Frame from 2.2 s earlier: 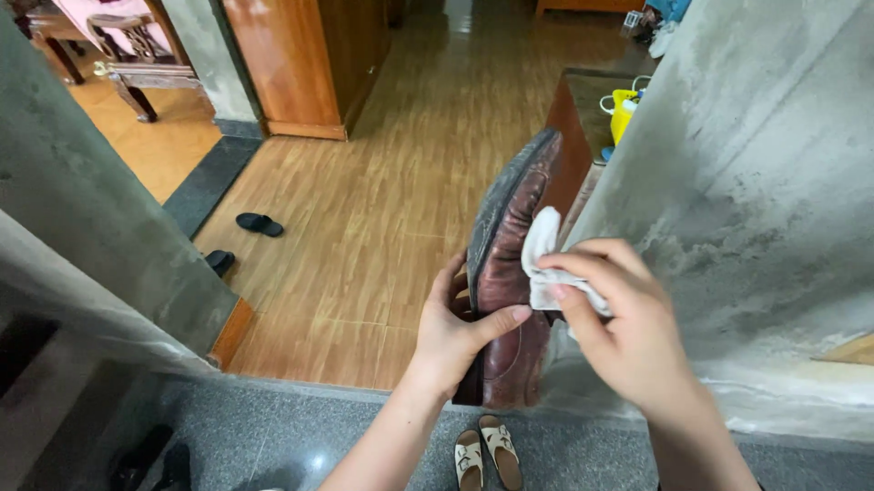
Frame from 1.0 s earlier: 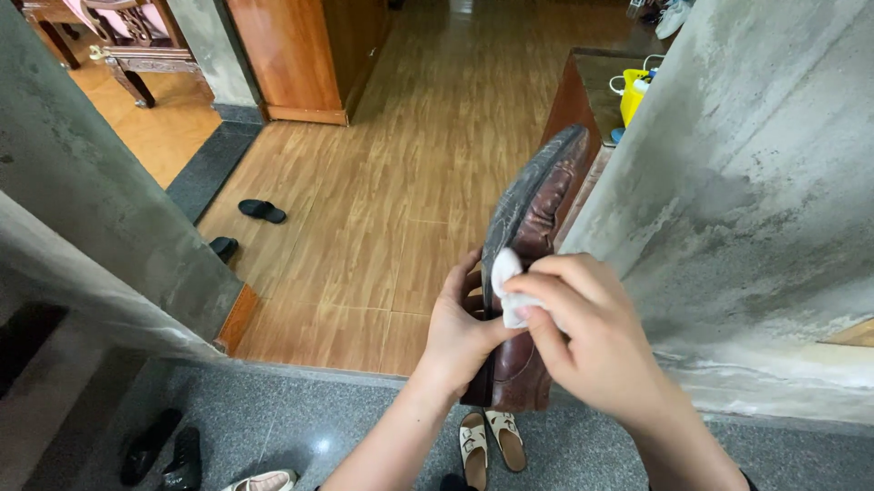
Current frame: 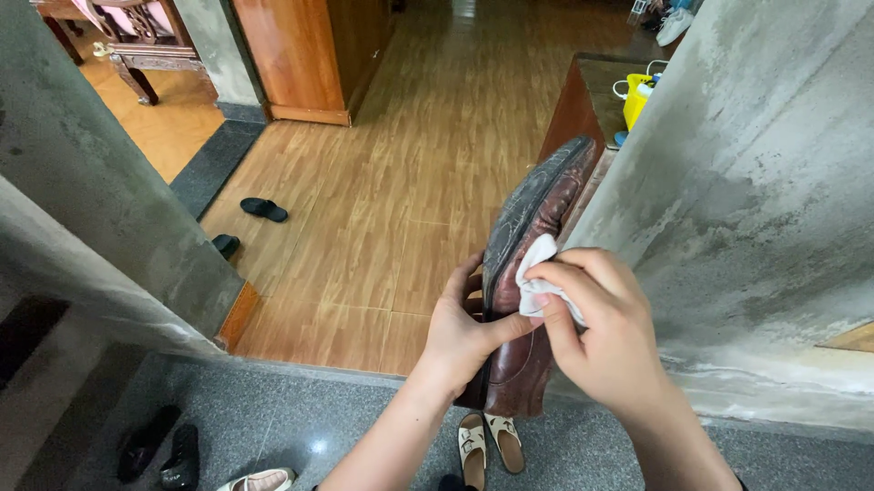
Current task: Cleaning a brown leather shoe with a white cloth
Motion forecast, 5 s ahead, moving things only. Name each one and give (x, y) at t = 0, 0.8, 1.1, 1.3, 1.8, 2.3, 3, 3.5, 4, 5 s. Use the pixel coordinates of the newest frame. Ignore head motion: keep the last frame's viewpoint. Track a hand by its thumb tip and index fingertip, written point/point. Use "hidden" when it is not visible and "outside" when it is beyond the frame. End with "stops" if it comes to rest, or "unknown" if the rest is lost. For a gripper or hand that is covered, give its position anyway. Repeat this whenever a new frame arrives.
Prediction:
brown leather shoe: (520, 280) (523, 261) (514, 287) (517, 262) (514, 292) (518, 299) (516, 305) (514, 297) (509, 299) (513, 307)
white cloth: (541, 278) (493, 284) (523, 243) (487, 287) (524, 254) (522, 237) (527, 236) (536, 220) (512, 254) (526, 243)
left hand: (536, 323)/(486, 252) (520, 314)/(485, 264) (530, 315)/(472, 258) (518, 314)/(476, 261) (523, 325)/(470, 250) (515, 325)/(484, 249) (510, 330)/(481, 256) (511, 326)/(479, 251) (505, 324)/(477, 247) (500, 339)/(479, 260)
right hand: (545, 294)/(535, 273) (504, 310)/(491, 281) (536, 268)/(525, 241) (503, 312)/(490, 292) (545, 272)/(532, 247) (551, 266)/(529, 241) (552, 258)/(533, 230) (556, 244)/(542, 219) (533, 279)/(516, 255) (550, 261)/(540, 235)

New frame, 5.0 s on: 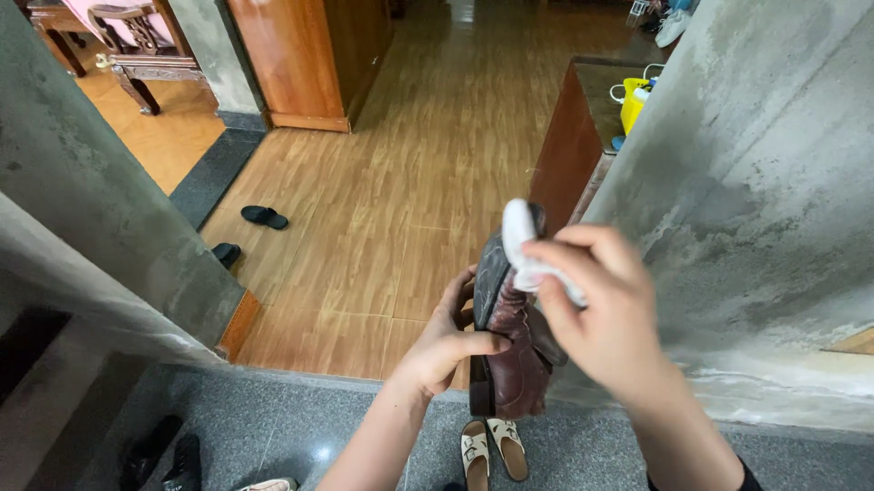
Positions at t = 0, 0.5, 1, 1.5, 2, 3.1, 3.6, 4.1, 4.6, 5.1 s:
brown leather shoe: (513, 314) (517, 320) (513, 315) (525, 328) (507, 321) (309, 325) (265, 331) (253, 330) (265, 339) (264, 356)
white cloth: (526, 251) (556, 270) (550, 275) (588, 271) (529, 297) (276, 303) (257, 312) (227, 324) (248, 307) (202, 330)
left hand: (500, 346)/(479, 267) (494, 360)/(492, 269) (513, 340)/(495, 233) (511, 325)/(497, 240) (514, 315)/(480, 242) (324, 335)/(285, 276) (284, 355)/(245, 289) (277, 344)/(229, 291) (212, 335)/(221, 285) (169, 347)/(219, 300)
right hand: (550, 269)/(539, 243) (553, 261)/(550, 222) (508, 300)/(536, 226) (570, 254)/(586, 233) (524, 281)/(527, 235) (263, 290)/(254, 270) (241, 285)/(236, 269) (218, 314)/(209, 297) (244, 291)/(240, 271) (227, 340)/(195, 339)

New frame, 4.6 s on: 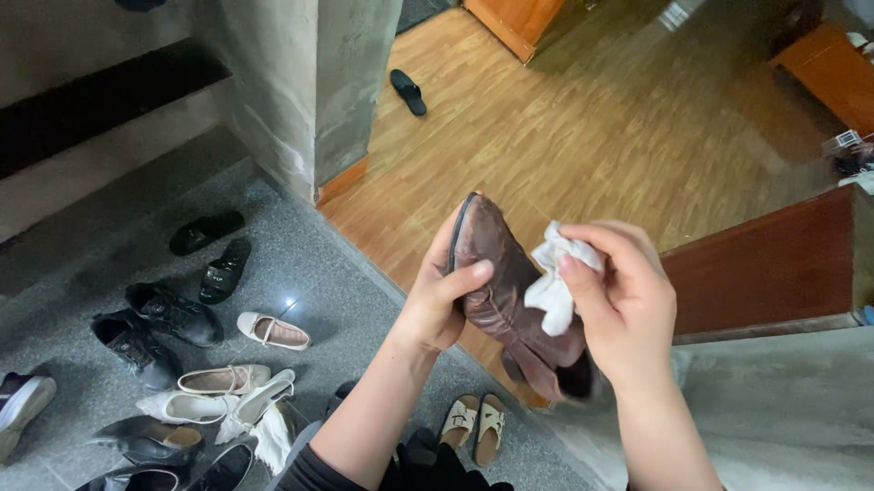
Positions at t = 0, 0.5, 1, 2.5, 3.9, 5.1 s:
brown leather shoe: (513, 297) (496, 310) (487, 303) (496, 270) stops
white cloth: (557, 276) (490, 261) (505, 254) (560, 280) (490, 282) (502, 243)
left hand: (485, 268)/(477, 204) (424, 242)/(462, 216) (405, 233)/(463, 205) (505, 300)/(457, 219) (495, 309)/(451, 229) (506, 307)/(459, 223)
right hand: (567, 259)/(573, 234) (504, 285)/(485, 268) (506, 274)/(499, 256) (543, 262)/(556, 241) (511, 323)/(480, 282) (501, 258)/(499, 234)

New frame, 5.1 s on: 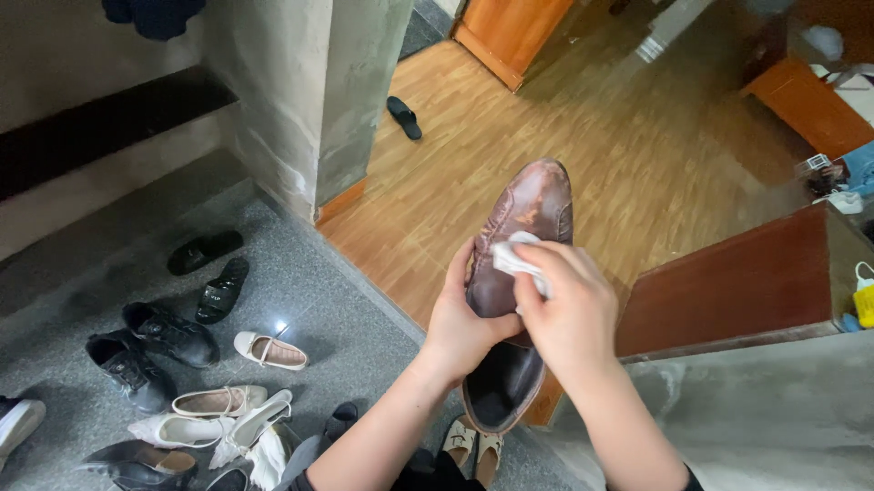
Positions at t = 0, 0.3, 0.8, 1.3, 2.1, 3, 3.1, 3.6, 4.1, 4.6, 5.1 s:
brown leather shoe: (511, 289) (515, 286) (505, 278) (495, 267) (498, 272) (510, 283) (506, 281) (497, 276) (475, 258) (466, 254) (463, 252)
white cloth: (519, 259) (535, 259) (539, 264) (530, 268) (517, 261) (551, 223) (525, 238) (524, 223) (512, 264) (490, 263) (501, 264)
left hand: (522, 320)/(472, 240) (529, 318)/(478, 231) (520, 309)/(463, 227) (508, 299)/(451, 220) (509, 305)/(453, 226) (525, 320)/(475, 233) (523, 313)/(468, 234) (512, 308)/(459, 230) (491, 288)/(432, 221) (432, 242)/(423, 218) (424, 242)/(418, 220)
right hand: (518, 273)/(516, 250) (539, 267)/(542, 245) (541, 276)/(544, 250) (531, 280)/(529, 251) (515, 283)/(508, 256) (554, 241)/(559, 209) (525, 265)/(517, 234) (523, 247)/(516, 218) (507, 277)/(503, 250) (487, 282)/(478, 250) (500, 280)/(496, 247)

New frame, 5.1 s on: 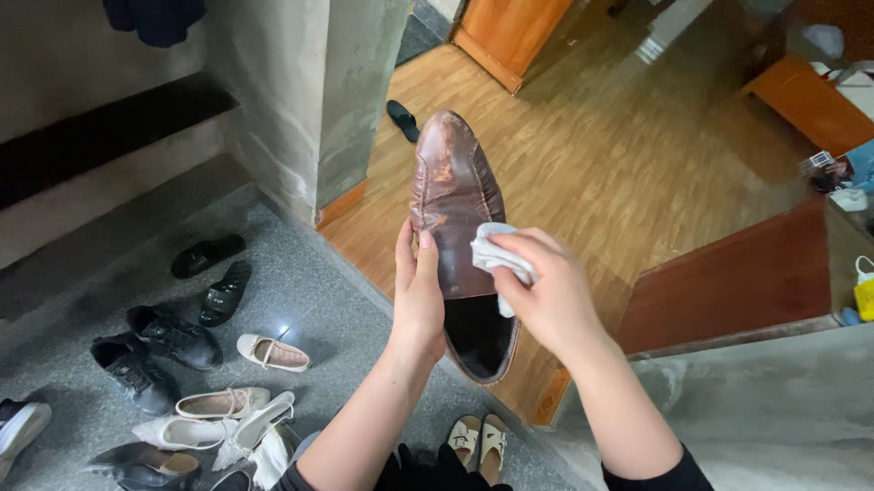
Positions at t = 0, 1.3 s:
white cloth: (498, 255) (533, 263)
left hand: (423, 236)/(417, 215) (432, 236)/(447, 222)
right hand: (498, 271)/(493, 238) (531, 275)/(534, 245)

